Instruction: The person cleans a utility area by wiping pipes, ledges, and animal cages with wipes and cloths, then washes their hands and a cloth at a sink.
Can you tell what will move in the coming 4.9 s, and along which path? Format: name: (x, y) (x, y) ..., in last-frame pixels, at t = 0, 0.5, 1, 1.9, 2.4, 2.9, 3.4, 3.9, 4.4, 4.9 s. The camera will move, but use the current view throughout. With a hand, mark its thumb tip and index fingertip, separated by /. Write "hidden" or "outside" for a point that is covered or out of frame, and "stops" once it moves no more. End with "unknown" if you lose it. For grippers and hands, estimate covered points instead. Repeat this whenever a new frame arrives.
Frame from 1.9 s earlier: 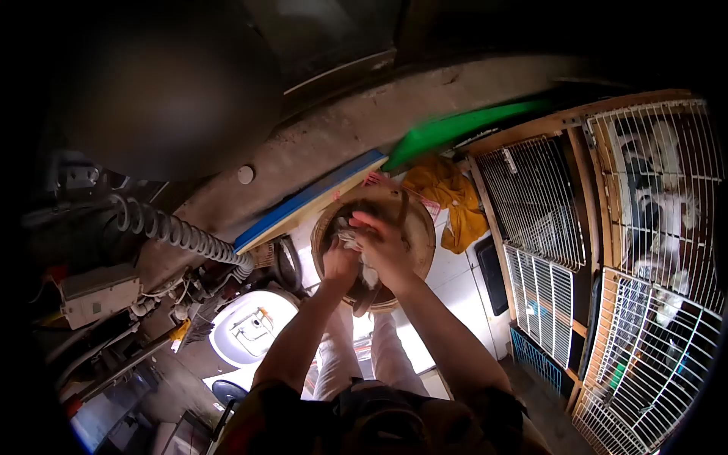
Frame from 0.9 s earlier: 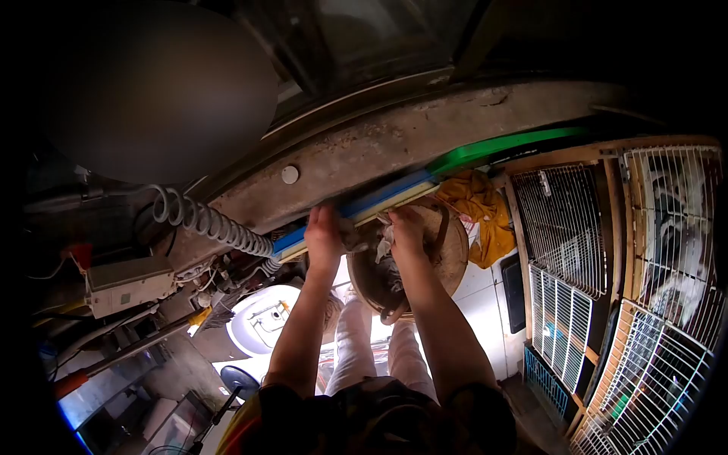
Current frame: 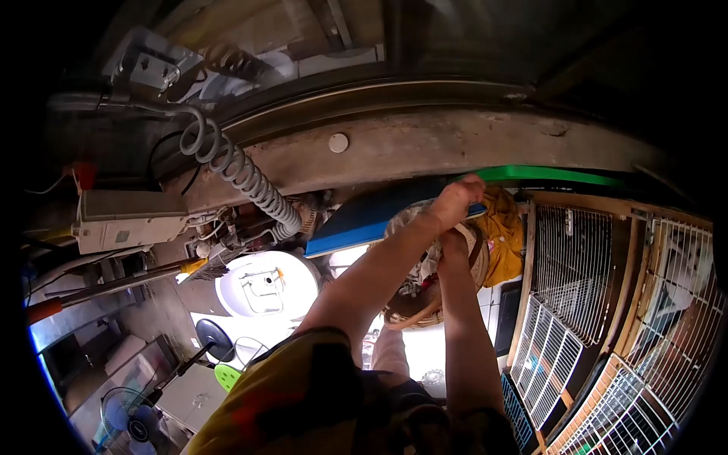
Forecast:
blue plastic tray: (381, 216) (402, 213) (405, 216) (415, 212) (401, 214) (396, 203) (420, 184) (450, 191) stops
cream plastic tray: (381, 239) (409, 236) (402, 238) (401, 234) (397, 241) (398, 230) (402, 195) (387, 199) (372, 202) (372, 202)
green plastic tray: (544, 174) (544, 174) (544, 174) (544, 174) (544, 174) (544, 174) (544, 174) (571, 180) (488, 170) (486, 172)
dirty gray wipe: (389, 207) (361, 215) (336, 222) (381, 185) (360, 189) (340, 192) (377, 221) (594, 190) (638, 186) (623, 183)
soiled crumpled wipe: (432, 256) (425, 249) (429, 250) (428, 246) (429, 251) (425, 235) (407, 236) (542, 233) (543, 226) (545, 219)
left hand: (462, 201)/(478, 198) (406, 249)/(422, 223) (358, 243)/(367, 229) (395, 157)/(392, 150) (386, 158)/(389, 160) (367, 167)/(369, 164) (372, 210)/(381, 188) (584, 175)/(596, 173) (628, 186)/(634, 180) (603, 187)/(603, 187)
right hand: (441, 222)/(437, 218) (440, 227)/(435, 220) (440, 223)/(435, 219) (440, 224)/(435, 220) (440, 226)/(435, 219) (439, 216)/(434, 214) (429, 195)/(421, 200) (561, 215)/(559, 207) (566, 177)/(563, 172) (562, 176)/(568, 171)

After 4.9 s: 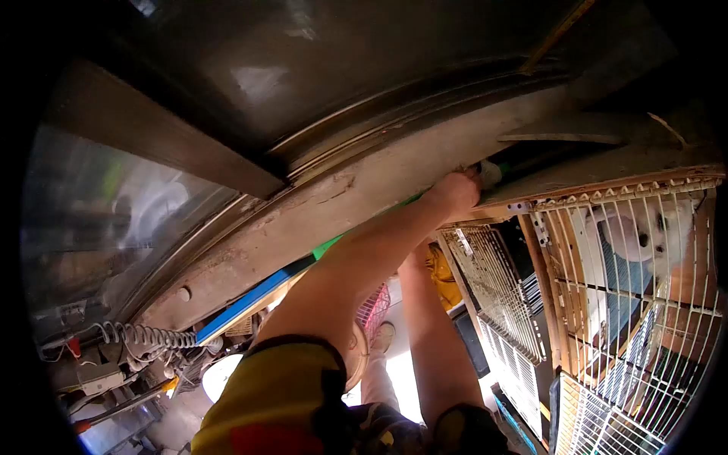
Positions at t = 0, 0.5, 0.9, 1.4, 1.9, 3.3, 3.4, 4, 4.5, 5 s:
green plastic tray: (328, 247) (448, 194) (419, 195) (425, 204) (435, 185) (481, 165) stops
wicker basket with handle: (355, 355) (355, 355) (355, 355) (355, 355) (355, 355) (355, 355) (355, 355) (321, 341) (319, 354) (295, 374)
dirty gray wipe: (488, 174) (406, 215) (332, 251) (304, 267) (351, 246) (302, 331) (314, 343) hidden hidden hidden
soiled crumpled wipe: (390, 275) (393, 265) (376, 257) (400, 249) (429, 225) (348, 401) (341, 404) (390, 301) (370, 321) (340, 358)
left hand: (457, 198)/(460, 196) (376, 248)/(386, 237) (314, 281)/(319, 271) (298, 295)/(303, 282) (353, 253)/(346, 247) (290, 345)/(290, 326) (311, 357)/(311, 343) (261, 362)/(269, 359) (274, 362)/(285, 356) (251, 374)/(260, 368)
right hand: (392, 219)/(405, 205) (399, 240)/(398, 227) (385, 225)/(383, 219) (411, 223)/(414, 219) (442, 192)/(450, 190) (342, 373)/(347, 348) (329, 375)/(332, 350) (394, 301)/(398, 291) (363, 321)/(363, 314) (337, 357)/(337, 353)

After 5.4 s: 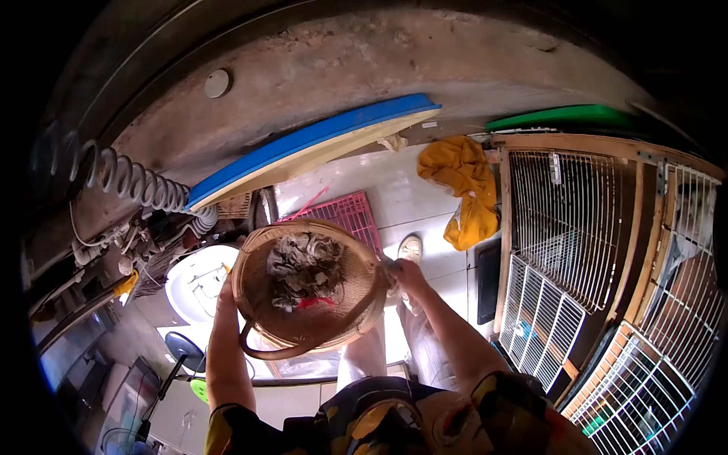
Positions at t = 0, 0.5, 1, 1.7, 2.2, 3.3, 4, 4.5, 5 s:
soiled crumpled wipe: (392, 276) (425, 240) (428, 266) (460, 178) hidden (457, 145) (438, 134) (415, 128) (418, 129)
white wet wipe: hidden hidden hidden (448, 262) (442, 263) (433, 256) (428, 254) stops
crumpled beige tissue: (394, 142) (394, 142) (394, 142) (394, 142) (394, 142) (394, 142) (394, 142) (394, 142) (411, 134)
mustard yellow cloth: (464, 185) (464, 185) (464, 185) (458, 173) (473, 208) (466, 193) stops
left hand: (232, 270)/(245, 263) (206, 325)/(205, 307) (433, 314)/(433, 309) (450, 264)/(450, 260) (445, 265)/(445, 262) (433, 259)/(432, 256) (428, 256)/(427, 253) stops
right hand: (389, 268)/(392, 271) (448, 239)/(435, 229) (449, 275)/(434, 272) (469, 178)/(468, 175) (488, 245)/(487, 245) (456, 143)/(457, 136) (439, 132)/(439, 124) (412, 141)/(406, 139) (422, 137)/(417, 132)

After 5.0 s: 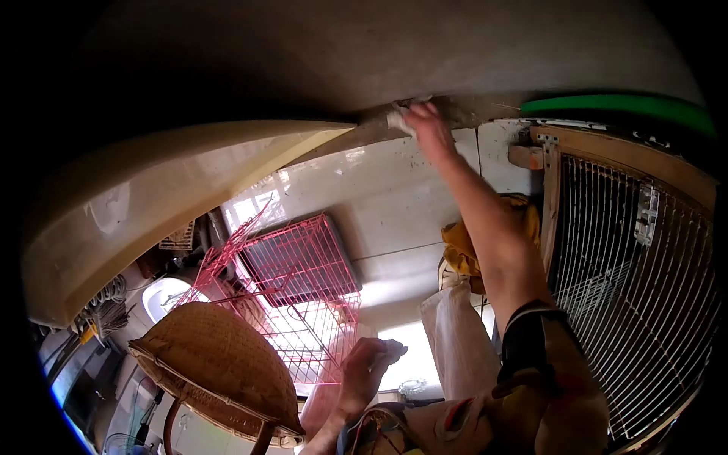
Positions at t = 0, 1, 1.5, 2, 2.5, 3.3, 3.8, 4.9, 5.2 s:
soiled crumpled wipe: (407, 111) (481, 153) (456, 152) (460, 166) (450, 165) (465, 170) (406, 160) (456, 185) (435, 202)
white wet wipe: (392, 349) (392, 356) (392, 359) (390, 358) (385, 356) (384, 361) (382, 360) (382, 368) (376, 365)
crumpled beige tissue: (397, 121) (478, 138) hidden hidden hidden (463, 155) hidden hidden hidden
left hand: (391, 356)/(389, 351) (393, 365)/(390, 356) (394, 366)/(391, 358) (391, 367)/(388, 358) (386, 362)/(383, 355) (386, 368)/(382, 361) (381, 367)/(377, 359) (382, 374)/(378, 371) (374, 372)/(370, 368)
right hand: (413, 126)/(405, 118) (473, 163)/(473, 149) (468, 160)/(453, 150) (451, 179)/(456, 157) (440, 173)/(439, 166) (466, 162)/(474, 156) (411, 172)/(402, 164) (456, 188)/(462, 178) (432, 205)/(447, 198)

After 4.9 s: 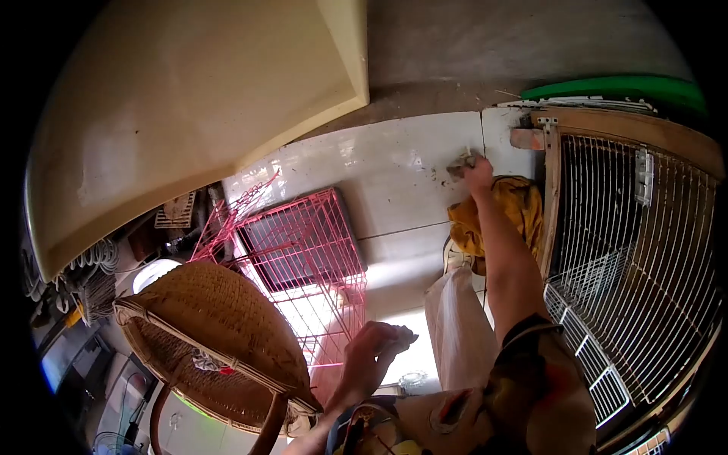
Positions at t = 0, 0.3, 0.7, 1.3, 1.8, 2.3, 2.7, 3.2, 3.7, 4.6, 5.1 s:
soiled crumpled wipe: (462, 165) (442, 181) (414, 157) (347, 157) (418, 184) outside (120, 410) hidden hidden hidden hidden
white wet wipe: (403, 337) (396, 335) (393, 336) (396, 336) (398, 357) outside outside outside hidden outside outside
left hand: (402, 344)/(398, 341) (393, 343)/(389, 338) (389, 348)/(384, 338) (396, 342)/(390, 335) (397, 362)/(394, 356) outside/(376, 454) outside outside unknown
right hand: (461, 168)/(467, 159) (439, 184)/(453, 178) (413, 158)/(428, 149) (341, 170)/(340, 166) (414, 184)/(410, 181) unknown

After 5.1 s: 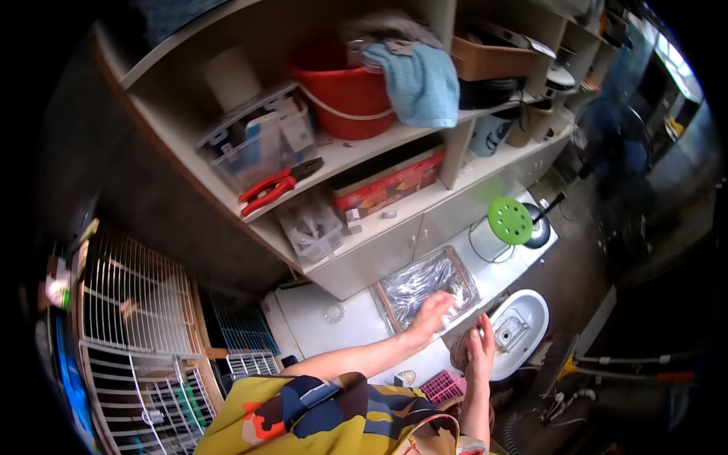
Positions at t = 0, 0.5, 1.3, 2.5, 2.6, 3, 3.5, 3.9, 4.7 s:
white wet wipe: (454, 301) (421, 300) (353, 302) (388, 295) (387, 293) (387, 294) (377, 327) (417, 343) hidden
blue pack of wet wipes: (71, 381) (71, 381) (71, 381) (87, 409) (87, 409) (94, 394) (302, 311) (356, 328) (423, 330)
red-handled pliers: (279, 185) (279, 185) (279, 185) (279, 185) (279, 185) (279, 185) (279, 185) (279, 185) (236, 218)
left hand: (452, 301)/(457, 302) (420, 314)/(422, 293) (84, 412)/(85, 380) unknown
right hand: (475, 332)/(484, 318) (414, 301)/(414, 298) (357, 285)/(353, 277) (383, 293)/(381, 288) (383, 297)/(380, 293) (380, 299)/(379, 297) (379, 317)/(358, 314) (394, 326)/(386, 309) (444, 311)/(441, 307)

